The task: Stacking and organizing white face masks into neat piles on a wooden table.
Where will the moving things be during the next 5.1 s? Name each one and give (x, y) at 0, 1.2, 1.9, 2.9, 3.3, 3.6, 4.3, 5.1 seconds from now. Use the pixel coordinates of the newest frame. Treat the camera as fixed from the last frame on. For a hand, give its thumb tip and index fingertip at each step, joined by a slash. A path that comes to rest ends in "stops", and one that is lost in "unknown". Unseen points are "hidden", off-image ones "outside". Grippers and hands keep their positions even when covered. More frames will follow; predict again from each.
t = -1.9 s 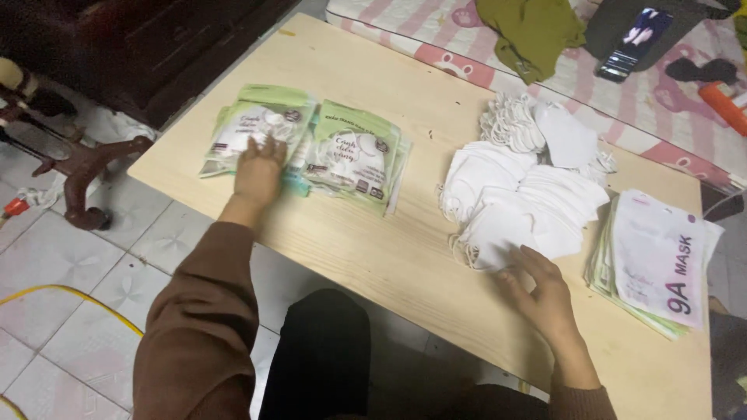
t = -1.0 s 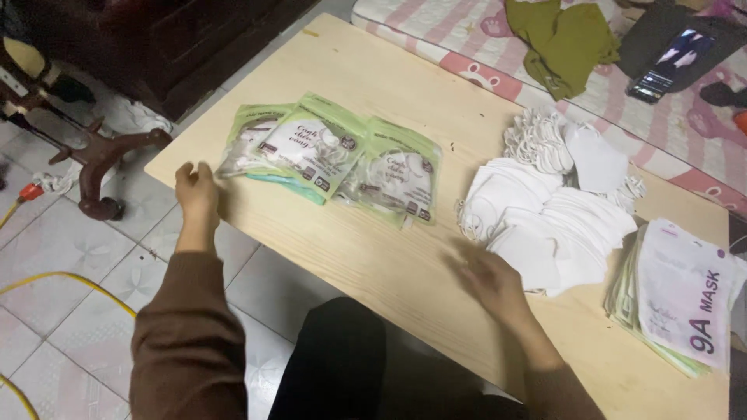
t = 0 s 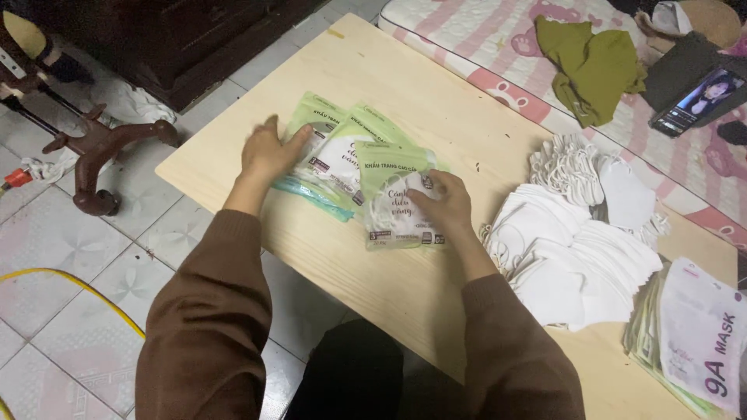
green mask packet: (354, 152) (370, 166) (341, 131) (322, 149) stops
green mask packet: (399, 196) (431, 192) (448, 176) (407, 175) stops
small stack of white face masks: (549, 289) (549, 289) (549, 289) (549, 289) (549, 289) (549, 289) (529, 275) (531, 313)
left hand: (308, 126)/(274, 122) (356, 150)/(350, 154) (308, 120)/(289, 99) (286, 121)/(265, 108) (293, 150)/(279, 133) (389, 237)/(387, 217) (506, 262)/(508, 253) (514, 297)/(520, 287)
right hand: (410, 192)/(431, 172) (443, 198)/(439, 200) (467, 184)/(459, 185) (436, 179)/(452, 181) (439, 186)/(460, 183) (456, 249)/(469, 225) (531, 276)/(552, 254) (517, 295)/(522, 283)

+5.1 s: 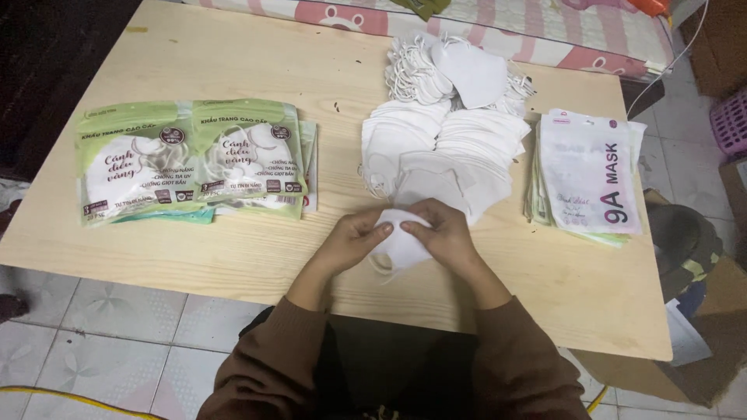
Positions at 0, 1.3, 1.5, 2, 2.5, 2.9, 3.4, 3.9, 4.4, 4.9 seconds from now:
small stack of white face masks: (402, 239) (399, 246) (400, 251) (395, 251) (389, 244) (382, 240) (367, 228) (387, 247) (360, 228) (370, 226)
left hand: (395, 229)/(401, 216) (369, 209)/(385, 213) (369, 210)/(383, 213) (376, 214)/(390, 221) (378, 216)/(387, 220) (366, 210)/(376, 212) (351, 204)/(362, 199) (372, 215)/(385, 213) (332, 204)/(338, 193) (350, 202)/(357, 193)
right hand: (402, 224)/(406, 210) (412, 223)/(414, 217) (414, 222)/(415, 218) (409, 221)/(411, 213) (416, 206)/(417, 201) (432, 208)/(438, 199) (444, 207)/(447, 201) (400, 226)/(402, 219) (431, 213)/(443, 187) (463, 193)/(480, 186)

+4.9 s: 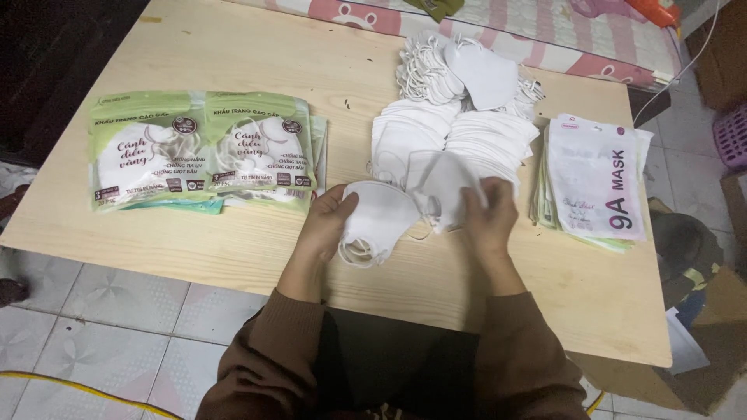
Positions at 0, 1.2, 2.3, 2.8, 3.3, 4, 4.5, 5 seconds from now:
small stack of white face masks: (378, 218) (399, 235) (394, 233) (383, 221) (386, 224) (393, 232) (398, 239) (398, 238)
left hand: (359, 194)/(365, 186) (383, 201)/(392, 196) (375, 199)/(386, 196) (362, 202)/(359, 169) (372, 211)/(378, 197) (379, 204)/(384, 201) (386, 212)/(390, 210) (383, 209)/(389, 210)
right hand: (470, 190)/(487, 183) (421, 208)/(420, 211) (423, 208)/(419, 205) (441, 211)/(458, 185) (459, 192)/(470, 187) (419, 207)/(423, 201) (446, 191)/(466, 161) (459, 187)/(465, 174)

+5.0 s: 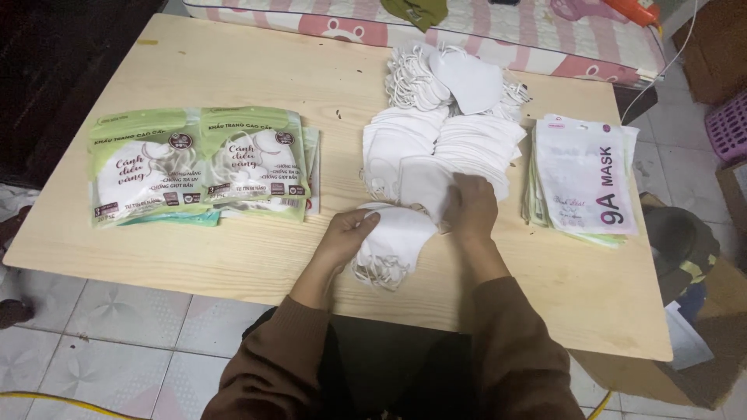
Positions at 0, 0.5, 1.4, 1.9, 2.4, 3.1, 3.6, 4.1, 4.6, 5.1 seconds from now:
small stack of white face masks: (393, 243) (392, 241) (396, 238) (399, 247) (394, 245) (397, 244) (398, 248) (401, 241) (400, 231) (376, 218)
left hand: (377, 214)/(384, 216) (375, 212)/(382, 215) (373, 203)/(383, 207) (385, 220)/(389, 218) (380, 217)/(387, 215) (383, 218)/(385, 214) (387, 221)/(389, 218) (384, 217)/(391, 208) (374, 203)/(380, 200) (348, 196)/(351, 190)
right hand: (452, 190)/(457, 177) (479, 194)/(483, 179) (425, 219)/(423, 216) (448, 193)/(476, 159) (464, 183)/(467, 175) (414, 223)/(414, 212) (437, 196)/(454, 164) (461, 183)/(471, 174) (416, 222)/(421, 207) (430, 198)/(428, 194)

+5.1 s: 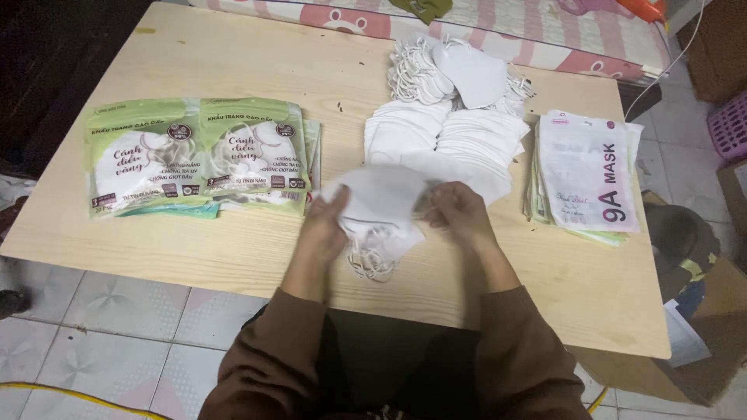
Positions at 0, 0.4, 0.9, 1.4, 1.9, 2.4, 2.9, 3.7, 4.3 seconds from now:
small stack of white face masks: (376, 212) (345, 203) (365, 208) (382, 223) (393, 228) (394, 231) (393, 231) (378, 228) (392, 230)
left hand: (348, 190)/(351, 184) (314, 180)/(329, 169) (338, 187)/(348, 177) (370, 203)/(375, 196) (374, 198)/(382, 195) (382, 206)/(386, 200) (382, 207)/(386, 201) (370, 199)/(372, 193) (378, 199)/(383, 196)
right hand: (431, 193)/(428, 189) (382, 240)/(395, 206) (443, 197)/(454, 174) (468, 184)/(472, 180) (418, 211)/(423, 202) (448, 193)/(462, 180) (449, 201)/(456, 189) (459, 195)/(466, 177) (419, 210)/(419, 198)

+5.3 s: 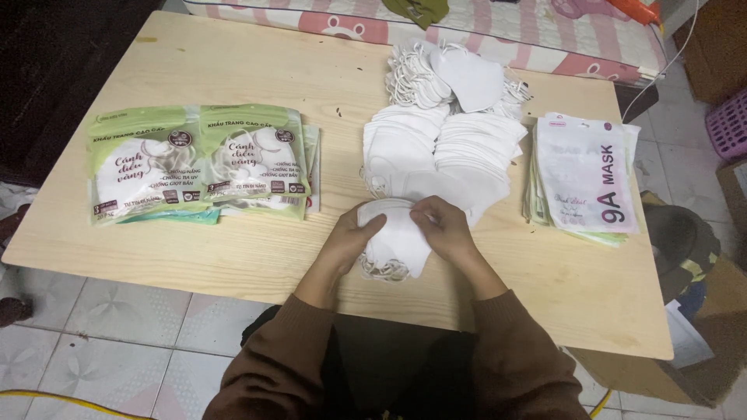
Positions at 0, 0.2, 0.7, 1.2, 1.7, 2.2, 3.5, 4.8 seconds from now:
left hand: (387, 213)/(386, 203) (385, 214)/(385, 204) (383, 220)/(377, 188) (380, 213)/(385, 207) (383, 213)/(386, 211) (386, 219)/(390, 217) (369, 200)/(382, 206) (366, 210)/(371, 201)
right hand: (414, 213)/(411, 210) (436, 194)/(440, 186) (447, 205)/(453, 187) (475, 183)/(483, 181) (411, 219)/(415, 213) (444, 208)/(457, 187) (432, 220)/(430, 211) (467, 185)/(479, 180)

